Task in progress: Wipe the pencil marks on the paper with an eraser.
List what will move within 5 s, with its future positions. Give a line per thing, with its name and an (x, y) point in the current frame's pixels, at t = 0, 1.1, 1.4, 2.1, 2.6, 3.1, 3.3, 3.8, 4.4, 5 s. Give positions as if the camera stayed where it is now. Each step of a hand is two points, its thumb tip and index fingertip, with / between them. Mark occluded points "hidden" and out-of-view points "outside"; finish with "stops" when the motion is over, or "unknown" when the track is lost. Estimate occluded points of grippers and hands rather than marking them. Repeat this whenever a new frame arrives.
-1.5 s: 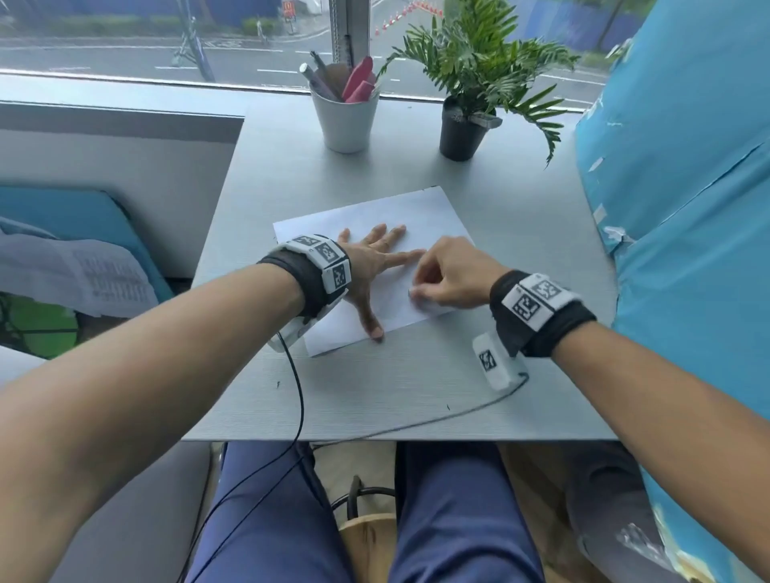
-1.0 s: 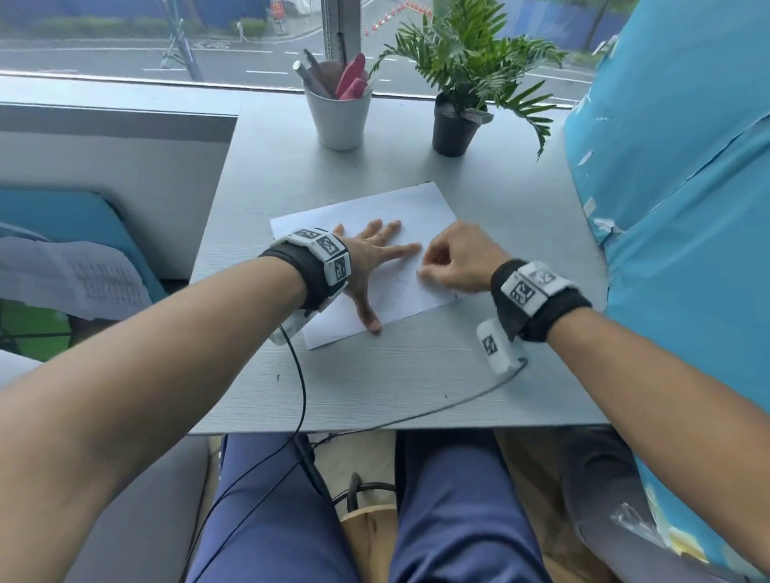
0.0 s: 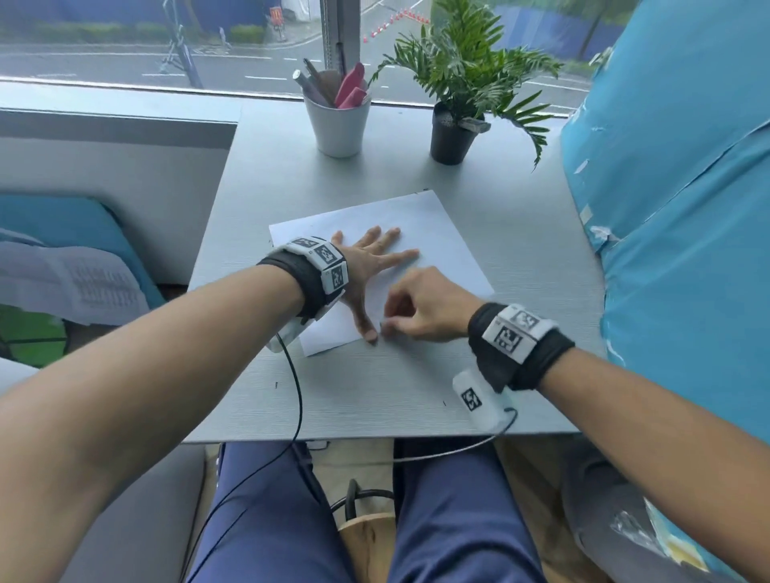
white paper sheet: (391, 267) (385, 273) (385, 271) (385, 272) (376, 270) (376, 272) (380, 275) (380, 275) (383, 274) (378, 266)
left hand: (368, 345)/(413, 248) (369, 346)/(411, 248) (369, 345)/(402, 240) (368, 345)/(403, 242) (370, 344)/(402, 242) (370, 346)/(404, 245) (368, 348)/(404, 243) (366, 349)/(408, 247) (366, 348)/(409, 247) (356, 349)/(385, 268)
right hand: (389, 323)/(393, 324) (407, 274)/(412, 277) (404, 279)/(410, 282) (408, 266)/(413, 269) (387, 301)/(391, 305) (385, 296)/(392, 304) (398, 273)/(403, 278) (395, 290)/(400, 294) (398, 282)/(404, 284) (410, 281)/(413, 280)

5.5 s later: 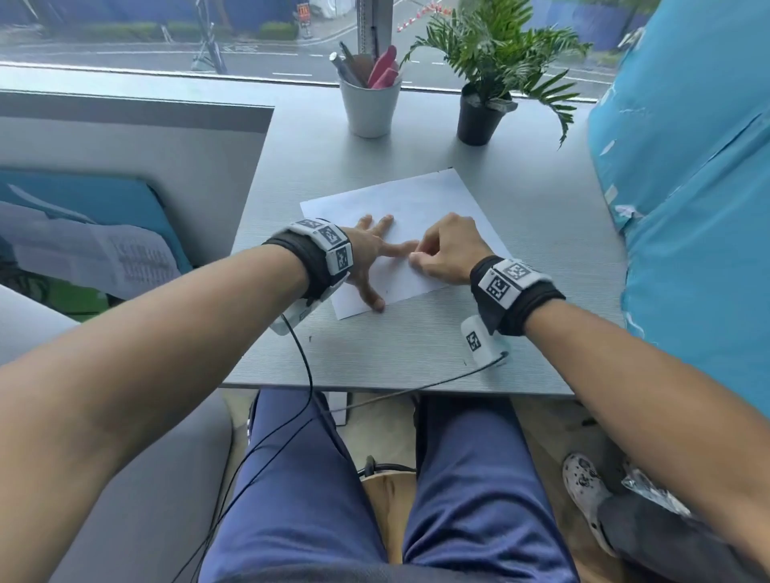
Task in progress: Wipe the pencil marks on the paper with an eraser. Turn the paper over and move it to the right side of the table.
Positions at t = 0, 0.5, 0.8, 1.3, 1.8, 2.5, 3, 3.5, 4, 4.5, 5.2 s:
white paper sheet: (403, 234) (403, 233) (406, 233) (407, 233) (409, 234) (409, 234) (409, 234) (406, 240) (405, 239) (371, 246) (354, 135)
left hand: (380, 314)/(414, 243) (379, 313)/(417, 241) (376, 313)/(418, 241) (377, 313)/(419, 239) (383, 308)/(399, 244) (461, 315)/(459, 267) (483, 338)/(489, 284) (370, 229)/(350, 190) (342, 227)/(323, 207) (314, 230)/(312, 205) (264, 121)/(266, 111)
right hand: (411, 258)/(415, 260) (412, 264)/(416, 268) (415, 269)/(417, 273) (418, 274)/(423, 278) (469, 248)/(471, 248) (476, 248)/(477, 245) (476, 249)/(477, 246) (475, 250)/(477, 250) (474, 250)/(477, 250) (438, 263)/(441, 263) (447, 145)/(456, 143)

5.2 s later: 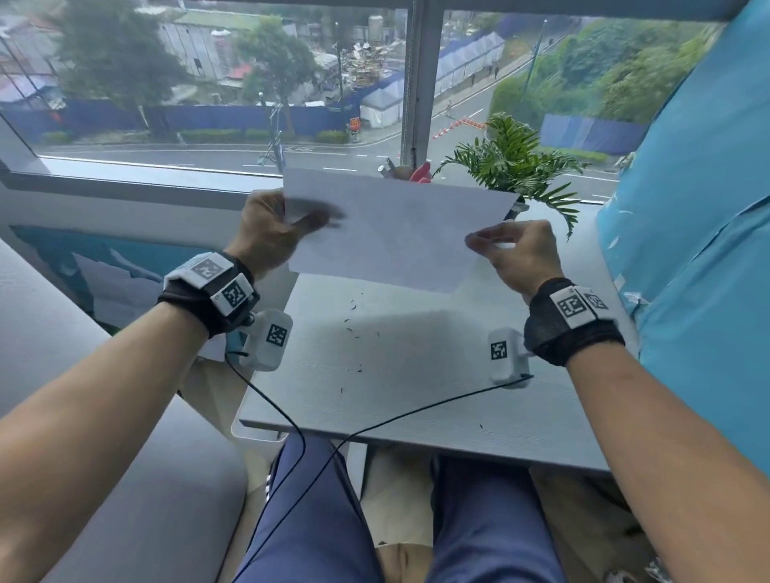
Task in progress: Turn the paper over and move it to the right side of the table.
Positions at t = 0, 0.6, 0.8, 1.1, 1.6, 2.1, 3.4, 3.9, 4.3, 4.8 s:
white paper sheet: (395, 228) (500, 296) (518, 328) (527, 323) (524, 337) (542, 337) stops
small gray-white eraser: hidden hidden hidden hidden (541, 371) (544, 379) (563, 383) (573, 389) stops
left hand: (330, 216)/(332, 209) (445, 294)/(430, 261) (462, 331)/(454, 286) (472, 400)/(492, 362) (470, 498)/(510, 453) (439, 404)/(434, 345) (450, 344)/(423, 300) (514, 331)/(515, 298) (505, 280)/(495, 247) (449, 312)/(427, 271)
right hand: (466, 237)/(474, 236) (515, 300)/(522, 303) (528, 332)/(532, 335) (526, 347)/(526, 350) (535, 375)/(540, 364) (540, 383)/(542, 377) (565, 395)/(561, 366) (560, 406)/(571, 378) (559, 398)/(572, 374) (560, 398)/(571, 375)

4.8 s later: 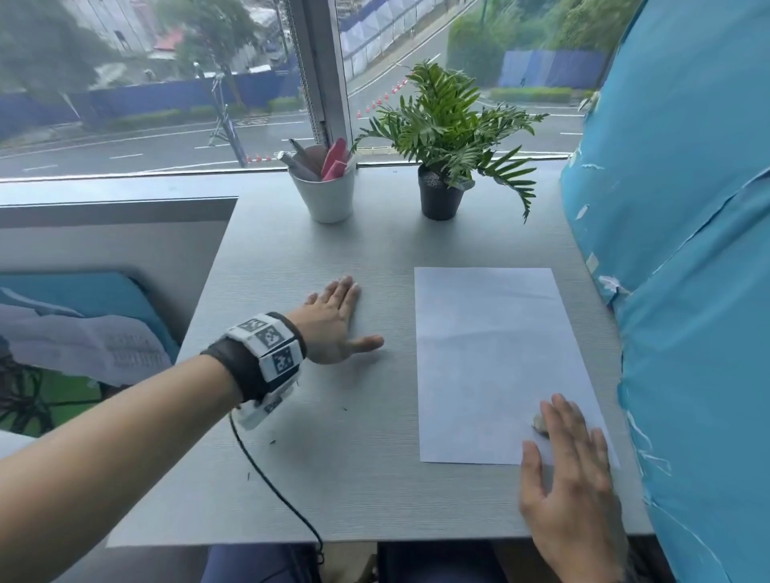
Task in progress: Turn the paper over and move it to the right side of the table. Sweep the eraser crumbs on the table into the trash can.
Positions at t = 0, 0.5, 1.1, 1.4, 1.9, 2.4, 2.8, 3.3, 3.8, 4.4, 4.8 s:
dark eraser crumbs: (269, 445) (269, 445) (269, 445) (269, 445) (269, 445) (269, 445) (275, 339) (269, 345) stops
left hand: (385, 338)/(358, 283) (407, 321)/(398, 274) (331, 471)/(348, 380) (331, 497)/(364, 413) (365, 388)/(363, 327) (253, 518)/(291, 422) (239, 455)/(272, 380) (233, 506)/(284, 432) (280, 471)/(318, 399) (289, 343)/(290, 300) (274, 385)/(286, 325)
right hand: (529, 445)/(542, 403) (529, 449)/(550, 400) (517, 530)/(512, 501) (518, 560)/(508, 523) (520, 567)/(508, 529) (524, 571)/(509, 530) (523, 573)/(507, 530) (514, 582)/(506, 531) (511, 578)/(502, 530) outside/(497, 532) (505, 579)/(496, 529)

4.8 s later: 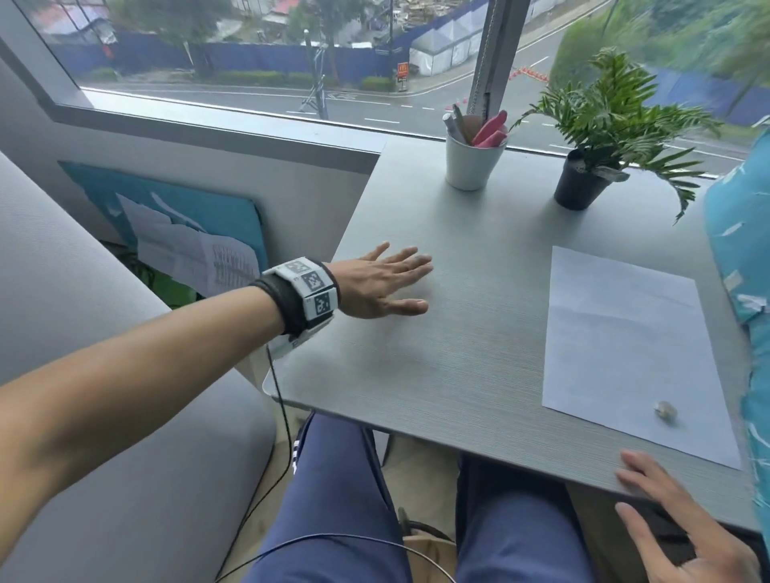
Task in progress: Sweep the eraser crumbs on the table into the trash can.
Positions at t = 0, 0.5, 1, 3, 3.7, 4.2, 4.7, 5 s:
dark eraser crumbs: (397, 282) (397, 282) (397, 282) (397, 282) (342, 279) (320, 295) (324, 304) hidden
white trash can: (287, 382) (287, 382) (287, 382) hidden (291, 326) (279, 338) (268, 343) (261, 351)
left hand: (422, 307)/(429, 264) (405, 301)/(407, 266) unknown

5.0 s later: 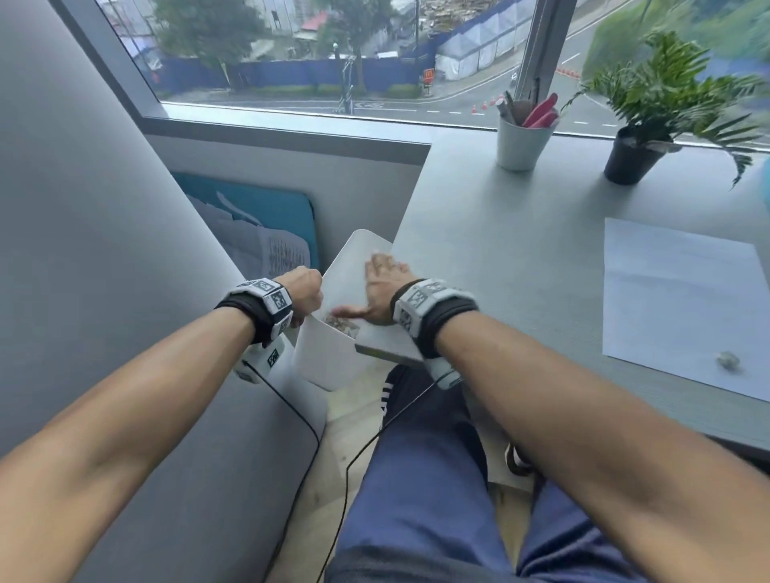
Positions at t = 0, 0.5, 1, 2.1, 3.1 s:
white trash can: (340, 310) (342, 299) (347, 295) hidden hidden
right hand: (335, 310)/(373, 260) (335, 314)/(364, 263) (309, 344)/(337, 299) unknown

